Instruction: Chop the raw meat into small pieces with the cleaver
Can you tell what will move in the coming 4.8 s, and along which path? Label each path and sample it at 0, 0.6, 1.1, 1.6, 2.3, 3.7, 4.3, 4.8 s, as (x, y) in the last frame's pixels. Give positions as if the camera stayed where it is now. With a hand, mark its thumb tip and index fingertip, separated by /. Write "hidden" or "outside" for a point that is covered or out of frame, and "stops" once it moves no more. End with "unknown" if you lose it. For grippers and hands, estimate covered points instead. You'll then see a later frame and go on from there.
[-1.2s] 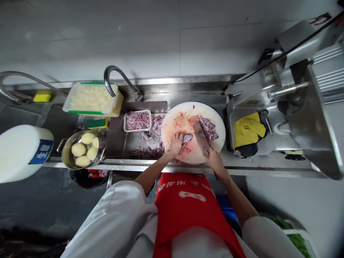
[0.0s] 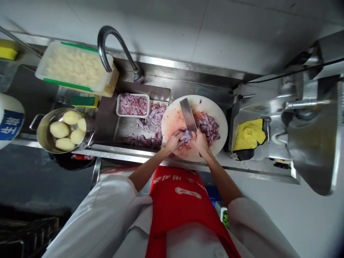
steel cleaver: (188, 116) (187, 118) (196, 112) (192, 136) (188, 126) (186, 123) (188, 140) (191, 120)
piece of raw meat: (185, 137) (186, 138) (185, 137) (187, 144) (186, 138) (180, 140) stops
left hand: (185, 139)/(186, 136) (187, 141)/(187, 135) (183, 141)/(183, 136) (184, 144)/(186, 140) (181, 139)/(181, 135) (178, 143)/(177, 138) (178, 139)/(177, 135) (173, 142)/(173, 139)
right hand: (194, 133)/(195, 132) (192, 135)/(194, 134) (200, 132)/(202, 130) (197, 150)/(198, 148) (193, 142)/(195, 140) (188, 139)/(191, 137) (191, 156)/(193, 154) (192, 135)/(194, 133)

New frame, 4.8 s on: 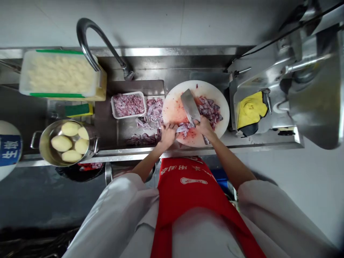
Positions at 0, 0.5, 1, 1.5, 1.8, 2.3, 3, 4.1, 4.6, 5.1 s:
steel cleaver: (190, 107) (184, 107) (204, 103) (198, 110) (177, 113) (188, 127) (180, 113) (185, 118) (173, 111) (184, 119)
piece of raw meat: (182, 129) (173, 131) (164, 113) (169, 129) (168, 130) (146, 118) (171, 127) (173, 127) (170, 128) (156, 110)
left hand: (177, 132)/(177, 129) (169, 132)/(168, 131) (168, 116)/(163, 113) (163, 136)/(161, 137) (162, 139)/(161, 140) (154, 114)/(152, 116) (172, 129)/(173, 126) (171, 130)/(173, 126) (170, 130)/(172, 126) (161, 111)/(152, 103)
right hand: (195, 122)/(196, 119) (189, 122)/(191, 121) (208, 116)/(210, 115) (203, 125)/(204, 123) (188, 128)/(187, 125) (197, 140)/(197, 139) (187, 130)/(188, 129) (193, 130)/(194, 130) (181, 125)/(183, 124) (195, 131)/(195, 130)

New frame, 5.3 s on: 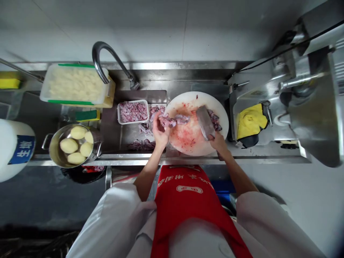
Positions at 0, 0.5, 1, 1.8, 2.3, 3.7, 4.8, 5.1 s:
steel cleaver: (205, 123) (194, 122) (186, 115) (188, 120) (189, 116) (186, 125) (184, 112) (188, 133)
piece of raw meat: (172, 120) (177, 128) (178, 128) (178, 129) (181, 126) (180, 129) (177, 134) (175, 134)
left hand: (171, 125)/(160, 114) (170, 138)/(170, 134) (173, 134)/(174, 131) (173, 135)/(174, 130) (180, 131)/(181, 128) (179, 132)/(182, 128) (174, 139)/(175, 136) (171, 138)/(172, 135)
right hand: (208, 137)/(210, 136) (201, 137)/(203, 135) (193, 131)/(194, 130) (194, 134)/(196, 133) (196, 131)/(198, 130) (192, 137)/(192, 137) (189, 131)/(190, 131) (195, 148)/(196, 148)

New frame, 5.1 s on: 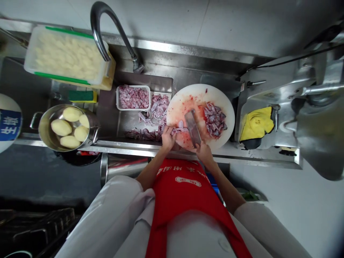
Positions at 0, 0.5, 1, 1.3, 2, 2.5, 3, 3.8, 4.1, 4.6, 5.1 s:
steel cleaver: (193, 128) (190, 118) (175, 118) (184, 134) (199, 127) (198, 126) (188, 118) (177, 119) (177, 115) (205, 124) (208, 127)
piece of raw meat: (180, 128) (177, 131) (172, 134) (152, 127) (185, 122) (181, 127) (179, 131) (173, 133) (172, 134) (181, 128) (188, 128)
left hand: (175, 132)/(176, 128) (171, 138)/(172, 136) (170, 138)/(170, 138) (158, 126)/(156, 125) (189, 122)/(187, 124) (176, 131)/(173, 133) (175, 138)/(172, 142) (173, 137)/(171, 139) (172, 136)/(171, 139) (181, 129)/(179, 126) (189, 131)/(187, 125)
right hand: (198, 145)/(199, 145) (195, 134)/(196, 133) (179, 135)/(183, 133) (192, 149)/(193, 148) (203, 144)/(204, 143) (200, 143)/(200, 142) (192, 138)/(194, 136) (181, 136)/(184, 136) (180, 136)/(183, 135) (203, 141)/(205, 140) (211, 144)/(212, 143)

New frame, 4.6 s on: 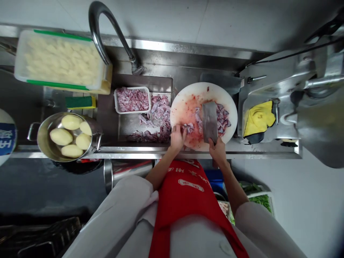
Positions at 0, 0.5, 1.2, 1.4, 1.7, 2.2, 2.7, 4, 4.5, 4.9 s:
steel cleaver: (210, 122) (213, 125) (190, 119) (188, 105) (185, 116) (198, 115) (186, 121) (195, 134) (197, 121) (186, 121)
piece of raw meat: (187, 128) (193, 127) (188, 129) (188, 128) (191, 130) (191, 127) (191, 132) (176, 112) (185, 132) (183, 134)
left hand: (187, 129)/(184, 126) (194, 130)/(191, 125) (177, 132)/(172, 124) (183, 131)/(172, 123) (192, 131)/(185, 122) (192, 132)/(186, 122) (192, 132)/(186, 124) (185, 117)/(181, 111) (185, 133)/(183, 132) (183, 134)/(182, 133)
right hand: (210, 139)/(211, 138) (217, 142)/(218, 140) (202, 134)/(202, 131) (198, 128)/(200, 125) (196, 132)/(197, 130) (204, 127)/(202, 125) (194, 134)/(196, 134) (203, 148)/(201, 146) (204, 141)/(204, 139) (194, 138)/(196, 134)

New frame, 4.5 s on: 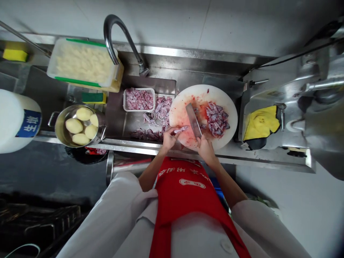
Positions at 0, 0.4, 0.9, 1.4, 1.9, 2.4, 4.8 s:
steel cleaver: (193, 120) (183, 120) (179, 119) (183, 110) (192, 132) (182, 118) (195, 132)
left hand: (181, 131)/(180, 130) (180, 132)/(179, 131) (180, 132)/(178, 133) (174, 133)/(173, 131) (183, 133)/(185, 132) (183, 133)/(184, 133) unknown
right hand: (199, 140)/(200, 138) (190, 137)/(192, 133) (186, 136)/(188, 133) (186, 133)/(190, 132) (197, 145)/(199, 144) (190, 136)/(192, 135) (192, 145)/(195, 148)

